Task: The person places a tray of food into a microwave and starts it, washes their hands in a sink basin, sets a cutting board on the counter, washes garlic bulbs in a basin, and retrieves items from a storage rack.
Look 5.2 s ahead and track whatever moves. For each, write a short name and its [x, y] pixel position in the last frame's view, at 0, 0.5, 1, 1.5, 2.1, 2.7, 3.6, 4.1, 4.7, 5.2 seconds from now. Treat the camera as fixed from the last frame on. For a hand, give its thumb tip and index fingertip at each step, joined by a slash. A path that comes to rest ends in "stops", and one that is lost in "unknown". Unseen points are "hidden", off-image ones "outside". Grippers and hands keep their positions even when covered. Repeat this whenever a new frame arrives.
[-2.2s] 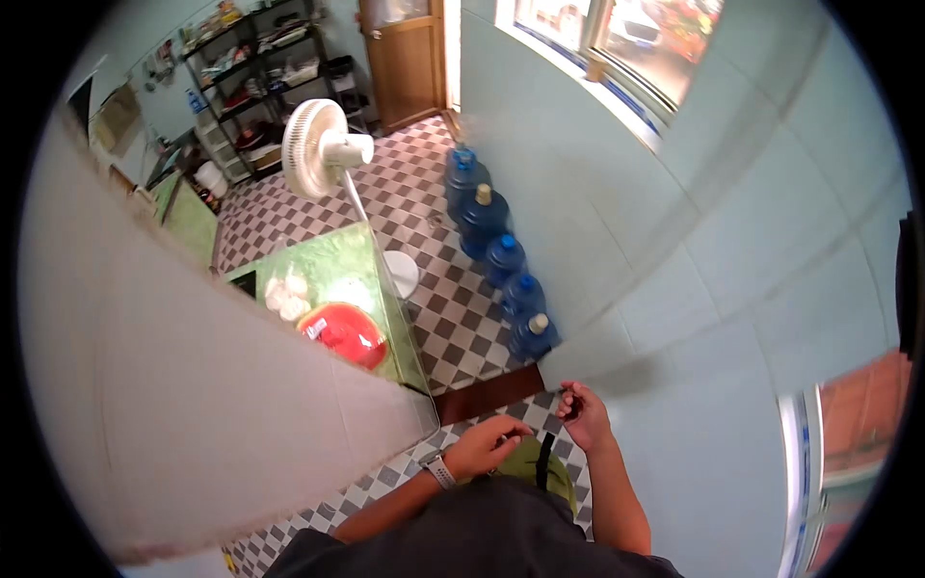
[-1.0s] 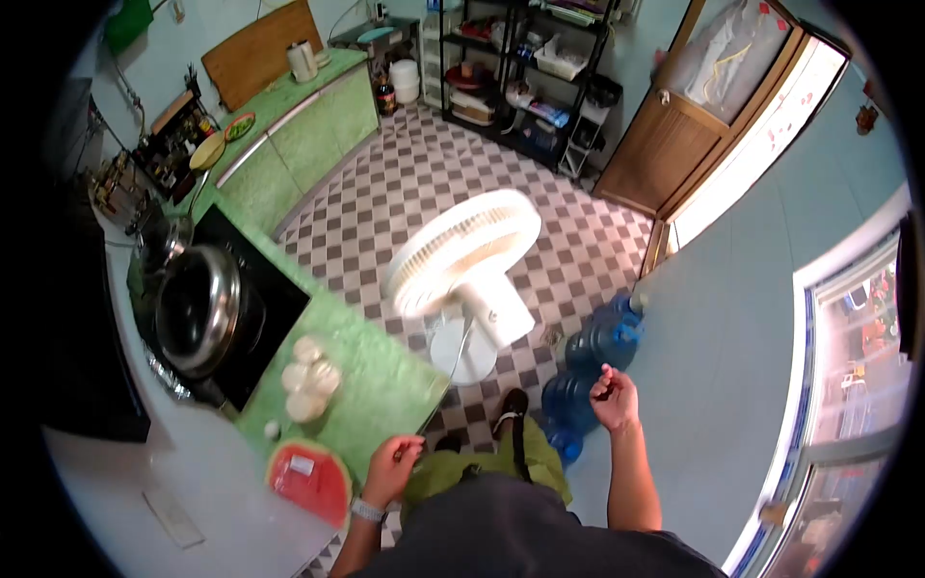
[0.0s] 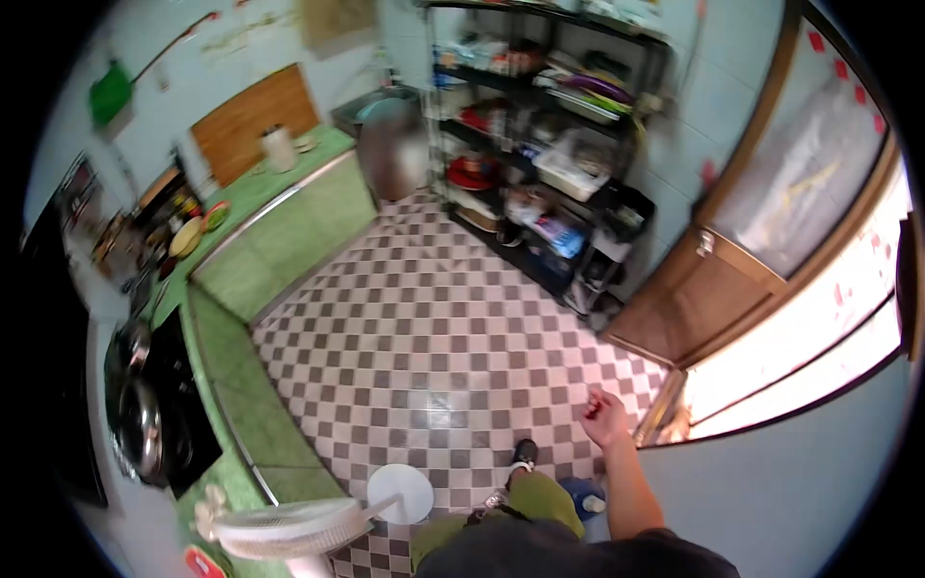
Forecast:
left hand: [397, 515]/[400, 518] [463, 427]/[463, 431] [455, 347]/[458, 350] [458, 295]/[458, 298] [510, 235]/[512, 238] [602, 291]/[599, 295] [657, 292]/[653, 297] [664, 297]/[660, 304] [562, 328]/[571, 337] [471, 375]/[475, 374]
right hand: [602, 391]/[595, 393] [666, 266]/[656, 263] [667, 188]/[655, 184] [637, 210]/[634, 209] [673, 322]/[672, 322] [767, 358]/[764, 358] [785, 369]/[784, 373] [775, 363]/[770, 364] [713, 404]/[708, 405] [655, 339]/[655, 341]

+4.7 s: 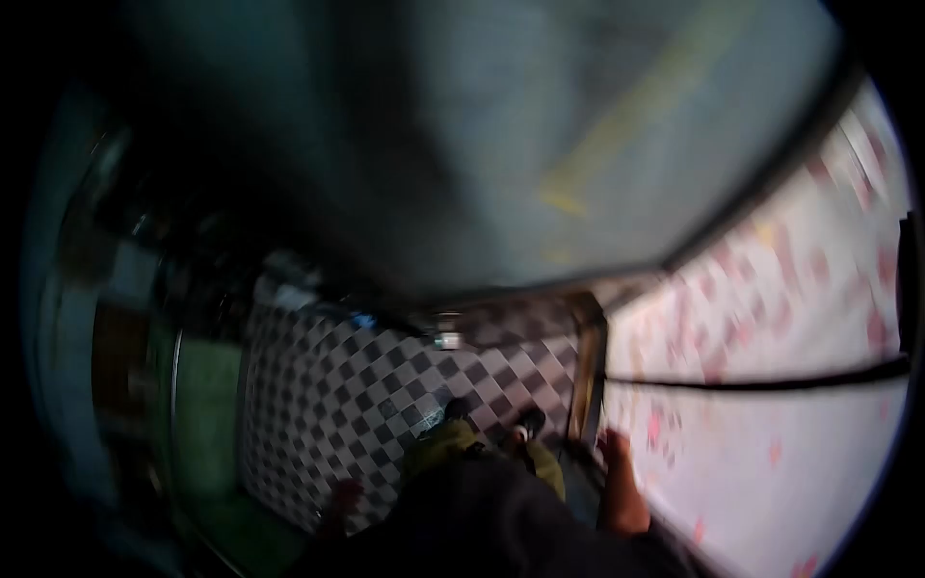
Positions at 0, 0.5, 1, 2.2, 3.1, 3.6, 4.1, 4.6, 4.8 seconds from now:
left hand: [352, 479]/[365, 482] [337, 512]/[339, 509] [294, 500]/[297, 496] [148, 330]/[149, 329] [157, 249]/[161, 244] [158, 245]/[165, 245] [155, 245]/[160, 241] stops
right hand: [608, 429]/[606, 425] [475, 416]/[478, 416] [289, 353]/[292, 352] [166, 250]/[164, 246] [163, 238]/[163, 241] [159, 242]/[163, 248] [160, 241]/[162, 243] [156, 239]/[162, 245] [151, 242]/[157, 246]

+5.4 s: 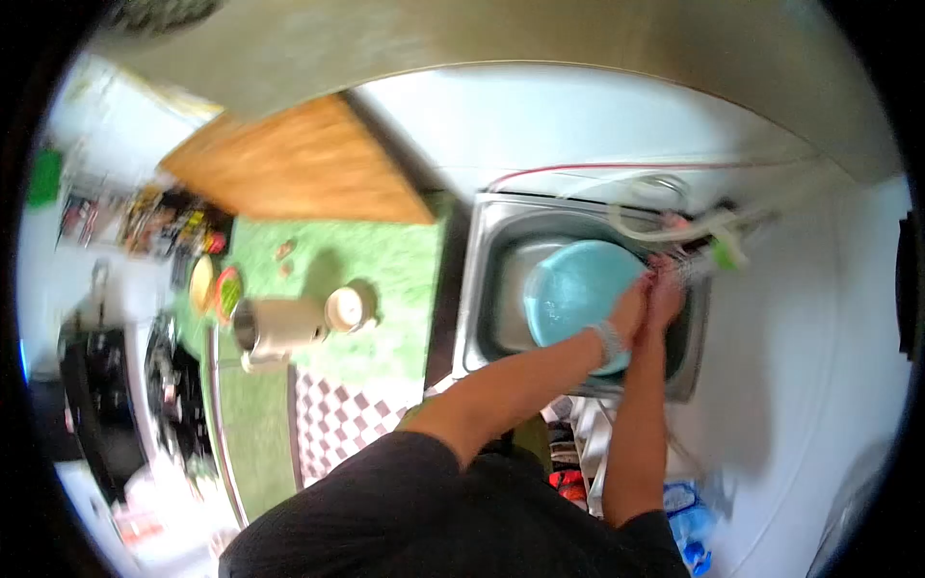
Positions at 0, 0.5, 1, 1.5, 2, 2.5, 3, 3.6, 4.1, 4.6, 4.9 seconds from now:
left hand: [646, 275]/[663, 276] [678, 277]/[672, 253] [672, 277]/[678, 275] [671, 296]/[674, 282] [639, 278]/[634, 264] [636, 289]/[643, 295] [649, 275]/[650, 289] [582, 345]/[584, 336] [534, 357]/[548, 347] [395, 449]/[401, 436] [330, 471]/[327, 460]
right hand: [667, 262]/[657, 255] [637, 264]/[622, 247] [671, 266]/[667, 256] [660, 288]/[645, 274] [660, 283]/[653, 272] [657, 284]/[650, 285] [681, 279]/[680, 272] [714, 283]/[715, 273] [663, 313]/[665, 296] [635, 331]/[649, 310] [569, 354]/[575, 335]

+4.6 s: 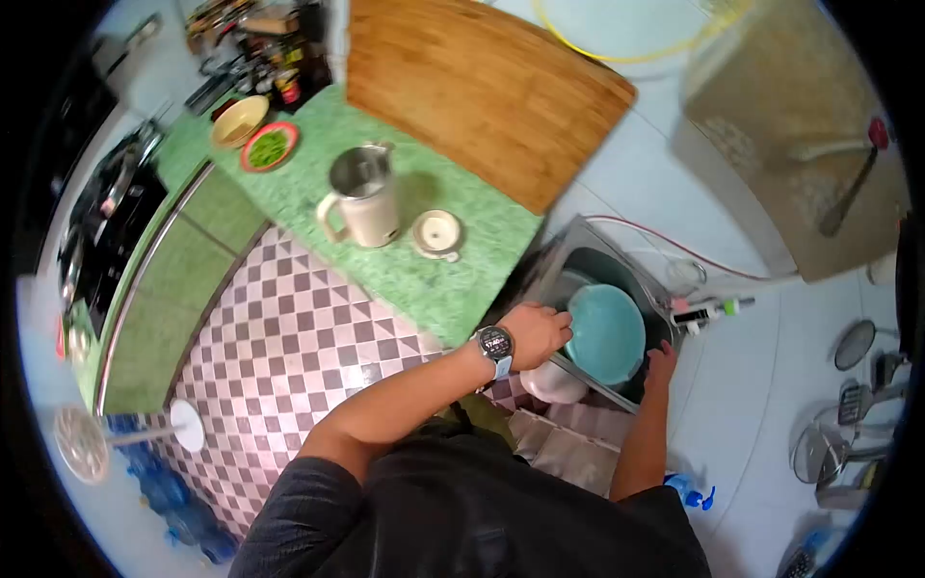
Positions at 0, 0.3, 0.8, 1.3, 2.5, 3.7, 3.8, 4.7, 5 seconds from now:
left hand: [547, 349]/[561, 337] [351, 383]/[355, 368] [281, 526]/[277, 522] [299, 558]/[304, 564] outside [154, 529]/[154, 525] [154, 525]/[155, 522] [159, 500]/[162, 498] [173, 482]/[175, 485]
right hand: [654, 346]/[660, 339] [616, 344]/[620, 334] [452, 350]/[451, 355] [276, 317]/[269, 307] [165, 572]/outside [252, 553]/[255, 548] [278, 566]/[281, 561] [290, 508]/[284, 506] [283, 503]/[278, 500]

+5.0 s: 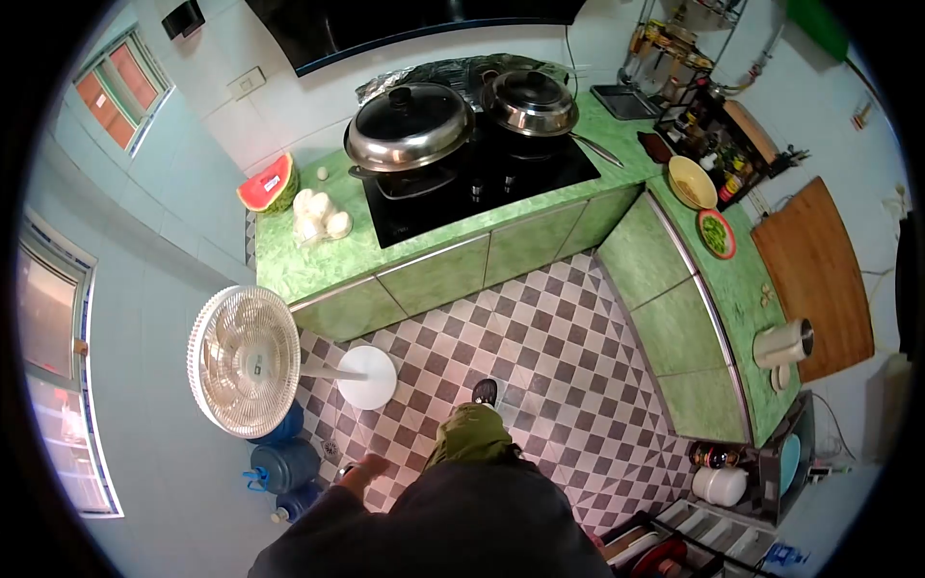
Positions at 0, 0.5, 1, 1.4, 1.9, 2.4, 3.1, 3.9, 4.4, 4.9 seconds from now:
left hand: [387, 467]/[385, 470] [439, 356]/[440, 357] [535, 357]/[534, 357] [607, 300]/[606, 299] [658, 290]/[659, 292] [664, 333]/[660, 334] [671, 343]/[668, 344] [683, 327]/[680, 328] [688, 329]/[678, 335] [681, 365]/[667, 370]
right hand: [602, 533]/[596, 530] [664, 446]/[668, 440] [713, 418]/[715, 415] [723, 434]/[724, 433] [730, 448]/[731, 449] [746, 463]/[747, 461] [750, 459]/[750, 457] [744, 465]/[744, 464] [742, 468]/[742, 467] [759, 450]/[759, 448]

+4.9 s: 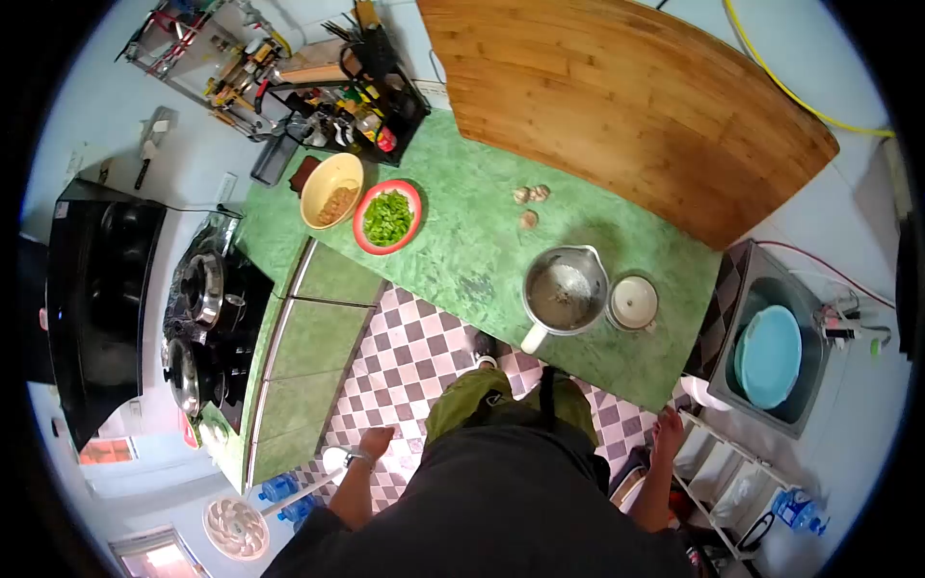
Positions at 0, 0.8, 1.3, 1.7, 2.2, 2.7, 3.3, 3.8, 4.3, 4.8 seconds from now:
cream blender jug: [565, 289] [567, 293] [572, 279] [616, 217] [663, 216] [671, 226] stops
left hand: [395, 430]/[392, 436] [373, 385]/[372, 391] [365, 389]/[360, 396] [385, 405]/[382, 406] [389, 436]/[389, 444] [403, 461]/[402, 462] [390, 425]/[389, 432] [390, 432]/[388, 436] [392, 443]/[393, 450] [337, 363]/[345, 369]
right hand: [662, 416]/[666, 407] [528, 361]/[538, 338] [521, 317]/[528, 323] [605, 286]/[612, 288] [685, 270]/[690, 270] [694, 269]/[702, 273] [697, 335]/[706, 319] [676, 348]/[682, 334] [614, 328]/[613, 319] [449, 278]/[447, 270]

